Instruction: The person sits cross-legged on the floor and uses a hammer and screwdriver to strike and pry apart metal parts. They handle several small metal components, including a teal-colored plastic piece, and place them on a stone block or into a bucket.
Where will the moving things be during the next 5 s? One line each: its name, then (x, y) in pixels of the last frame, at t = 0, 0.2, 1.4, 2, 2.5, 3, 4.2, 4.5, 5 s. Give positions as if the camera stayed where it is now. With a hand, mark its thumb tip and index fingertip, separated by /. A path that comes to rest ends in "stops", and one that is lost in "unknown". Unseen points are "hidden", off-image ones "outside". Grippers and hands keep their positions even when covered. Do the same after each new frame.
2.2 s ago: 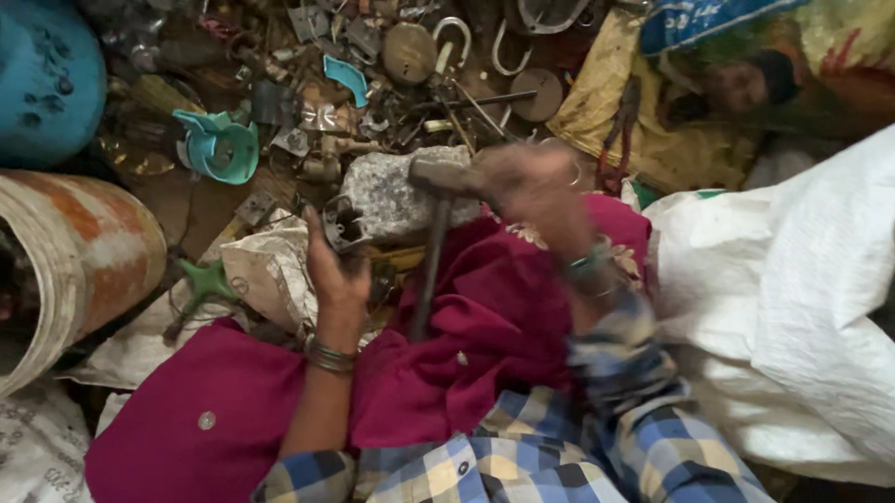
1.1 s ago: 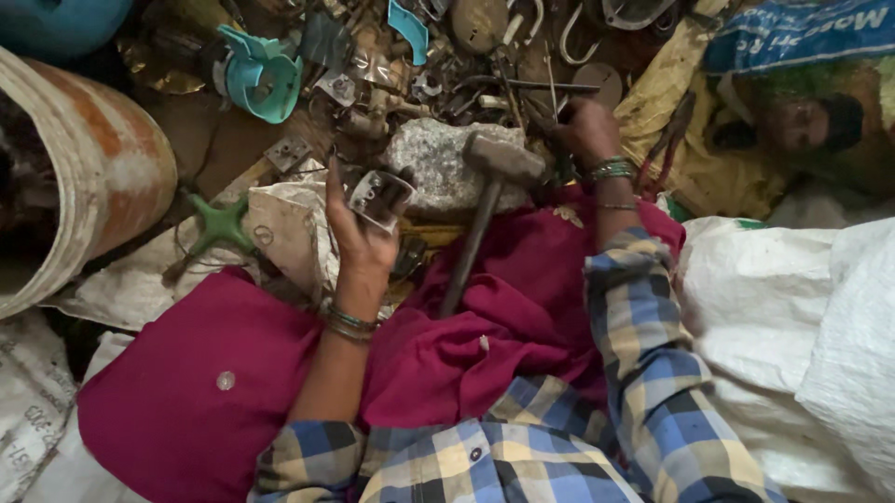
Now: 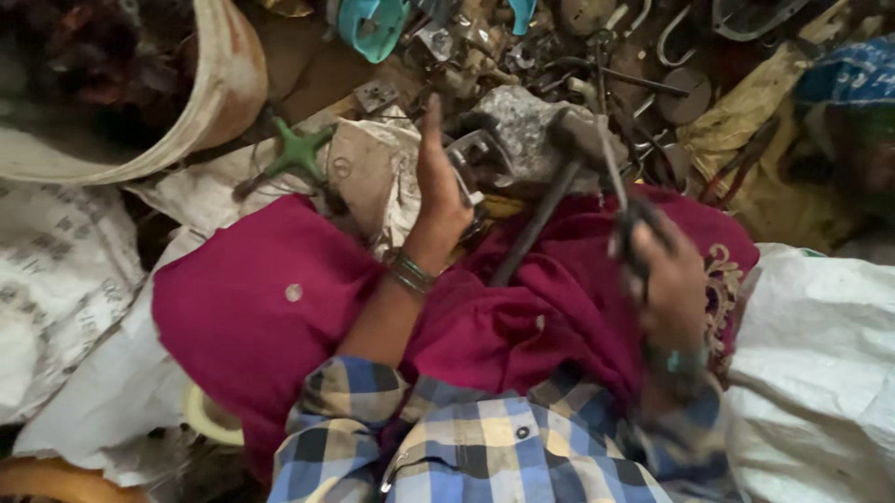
long screwdriver with dark green handle: (624, 212) (592, 281) (560, 308) (562, 307) (561, 307) (561, 306) (553, 290) (563, 289) (548, 293)
U-shaped metal bracket: (478, 163) (481, 170) (494, 197) (494, 197) (495, 195) (498, 190) stops
left hand: (430, 104)/(476, 114) (425, 103)/(480, 115) (427, 121)/(499, 147) (431, 127)/(501, 143) (434, 121)/(506, 145) (428, 133)/(453, 124) (465, 125)/(512, 151) (460, 126)/(522, 165) (465, 131)/(522, 161)
right hand: (644, 231)/(626, 226) (609, 306)/(599, 269) (577, 339)/(565, 302) (572, 340)/(569, 299) (571, 338)/(570, 299) (570, 337)/(571, 298) (553, 313)/(557, 276) (563, 304)/(579, 273) (587, 309)/(549, 298)

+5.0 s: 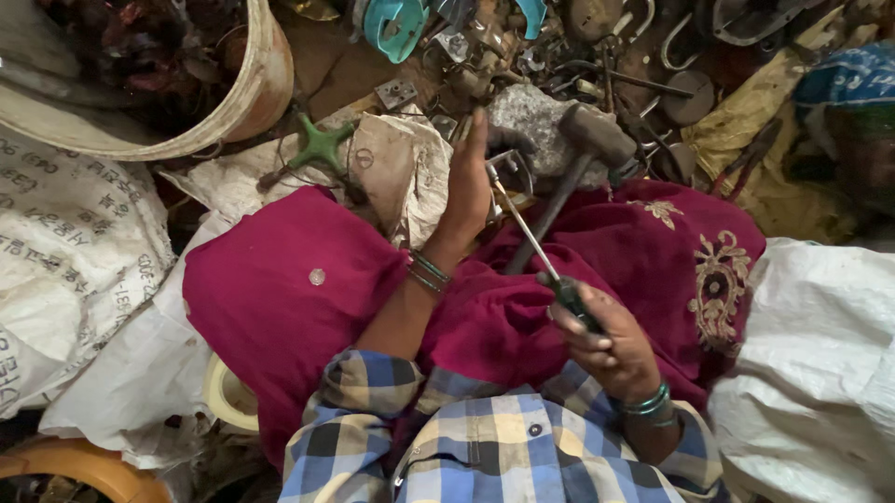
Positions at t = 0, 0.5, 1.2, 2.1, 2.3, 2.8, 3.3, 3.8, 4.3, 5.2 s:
long screwdriver with dark green handle: (551, 272) (549, 276) (558, 265) (549, 271) (548, 267) (553, 267) (559, 252) (578, 255) (564, 259) (565, 261)
left hand: (474, 115)/(526, 148) (470, 127)/(503, 141) (451, 111)/(501, 124) (465, 130)/(468, 115) (459, 126)/(486, 126) (461, 124)/(471, 108) (462, 122)/(475, 108) (451, 112)/(483, 111) (456, 113)/(494, 120) (466, 112)/(510, 127)
right hand: (589, 287)/(552, 278) (565, 295)/(544, 280) (576, 284)/(552, 271) (566, 284)/(539, 279) (562, 280)/(538, 270) (553, 282)/(545, 262) (565, 283)/(572, 249) (597, 282)/(586, 251) (583, 284)/(570, 254) (583, 287)/(571, 257)

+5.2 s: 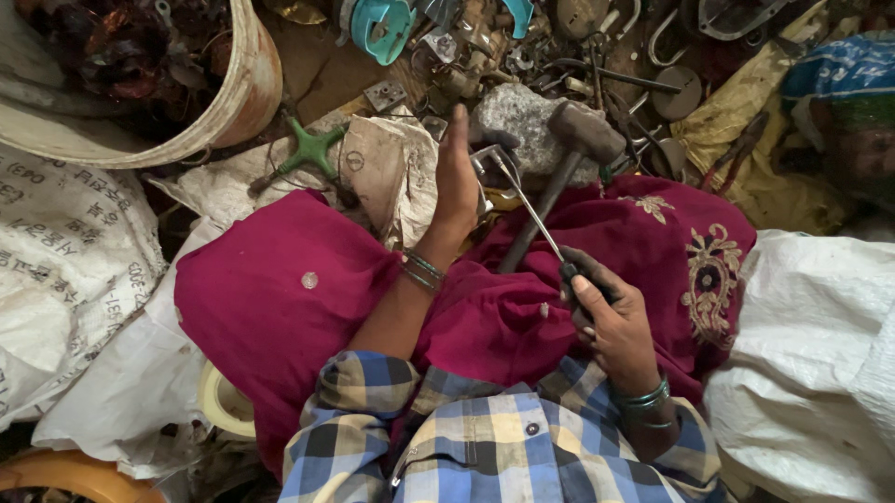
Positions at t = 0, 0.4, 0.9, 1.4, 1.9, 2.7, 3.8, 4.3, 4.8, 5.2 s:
long screwdriver with dark green handle: (559, 257) (545, 259) (549, 261) (547, 267) (541, 268) (530, 273) (610, 144) (571, 148) (608, 141) (586, 143)
U-shaped metal bracket: (494, 173) (493, 172) (497, 168) (495, 167) (500, 174) (499, 172) (484, 158) (517, 172) (553, 151) (564, 147)
left hand: (457, 112)/(501, 125) (463, 123)/(471, 110) (471, 135)/(466, 104) (453, 112)/(482, 120) (453, 116)/(474, 106) (452, 132)/(453, 116) (470, 115)/(488, 123) (496, 133)/(512, 128) (536, 159)/(542, 130) (523, 138)/(522, 137)
right hand: (578, 282)/(566, 253) (561, 276)/(539, 275) (551, 273)/(538, 262) (562, 282)/(542, 276) (561, 279)/(535, 278) (545, 286)/(524, 292) (581, 167)/(599, 136) (547, 164)/(547, 163) (584, 143)/(580, 143) (565, 155)/(562, 148)

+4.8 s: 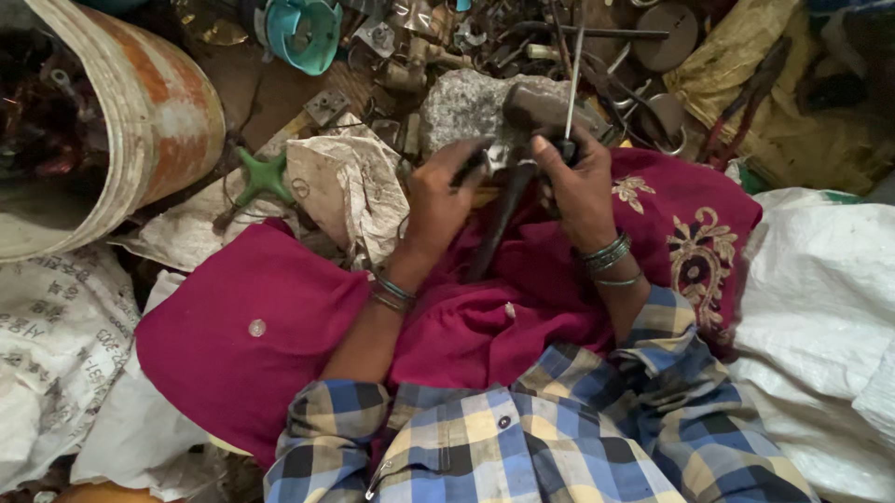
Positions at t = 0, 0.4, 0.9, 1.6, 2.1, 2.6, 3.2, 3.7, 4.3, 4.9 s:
long screwdriver with dark green handle: (568, 133) (546, 133) (556, 126) (627, 115) (628, 115) (621, 110) (618, 110) (622, 106) (619, 70) (616, 77)
U-shaped metal bracket: (506, 154) (523, 142) (531, 127) hidden hidden hidden hidden hidden hidden hidden
small dark block-shaped part: hidden hidden hidden (439, 224) (363, 183) (340, 166) hidden hidden hidden hidden
short cream-colored rod: hidden hidden hidden hidden hidden hidden hidden (359, 121) (330, 76) (330, 76)
left hand: (489, 165)/(489, 132) (467, 146)/(471, 140) (465, 151)/(466, 146) (435, 250)/(425, 198) (387, 201)/(371, 183) (366, 183)/(355, 180) (412, 194)/(386, 164) (362, 167)/(344, 154) (332, 117)/(278, 75) (331, 101)/(301, 73)
right hand: (538, 140)/(537, 138) (523, 153)/(522, 141) (531, 148)/(530, 124) (600, 108)/(600, 97) (602, 105)/(603, 93) (592, 103)/(593, 91) (589, 104)/(589, 95) (590, 108)/(596, 95) (596, 104)/(612, 72) (612, 110)/(610, 84)

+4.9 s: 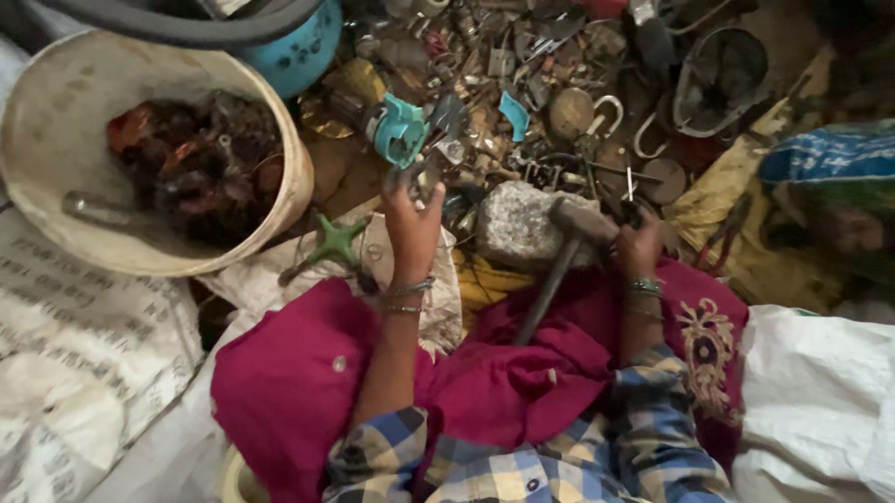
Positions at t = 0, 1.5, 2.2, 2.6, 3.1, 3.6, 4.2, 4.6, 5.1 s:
long screwdriver with dark green handle: (631, 204) hidden hidden (605, 205) stops
square metal bracket with round hub: hidden (525, 100) (553, 182) (514, 203) hidden hidden hidden hidden hidden
open metal frame bracket: hidden hidden hidden hidden hidden hidden (551, 150) (544, 150) (567, 168)
left hand: (440, 188)/(420, 166) (439, 184)/(419, 167) (485, 198)/(480, 187) (498, 213)/(494, 196) (443, 185)/(437, 174) (449, 185)/(443, 174) (465, 196)/(461, 183) (467, 200)/(457, 186) (490, 209)/(484, 196)
right hand: (626, 228)/(623, 209) (517, 98)/(522, 94) (580, 185)/(565, 172) (526, 217)/(526, 209) (495, 244)/(493, 211) (501, 241)/(490, 215) (547, 152)/(554, 144) (562, 147)/(564, 139) (569, 177)/(561, 178)

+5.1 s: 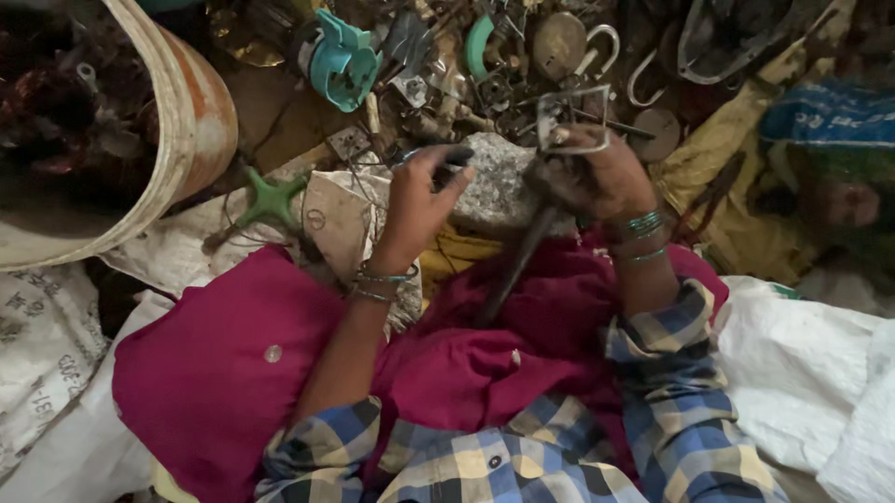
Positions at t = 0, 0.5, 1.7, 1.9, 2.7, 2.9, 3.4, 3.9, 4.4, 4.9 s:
open metal frame bracket: (573, 122) (510, 160) (435, 110) (435, 110) hidden hidden hidden hidden hidden hidden
round silver metal part: hidden hidden hidden (511, 75) (605, 169) (604, 169) (529, 175) (519, 179) stops
left hand: (473, 168)/(466, 148) (490, 171)/(483, 148) (405, 118)/(406, 112) (405, 120)/(405, 113) (441, 136)/(441, 118) (473, 150)/(481, 142) (517, 211)/(529, 178) (507, 178)/(504, 164) (499, 182)/(502, 180) (499, 178)/(501, 181)
right hand: (572, 127)/(562, 127) (514, 174)/(509, 170) (505, 95)/(515, 92) (500, 97)/(506, 92) (624, 181)/(599, 164) (630, 183)/(605, 163) (545, 181)/(531, 183) (543, 178)/(541, 158) (535, 192)/(527, 179) (540, 185)/(530, 183)

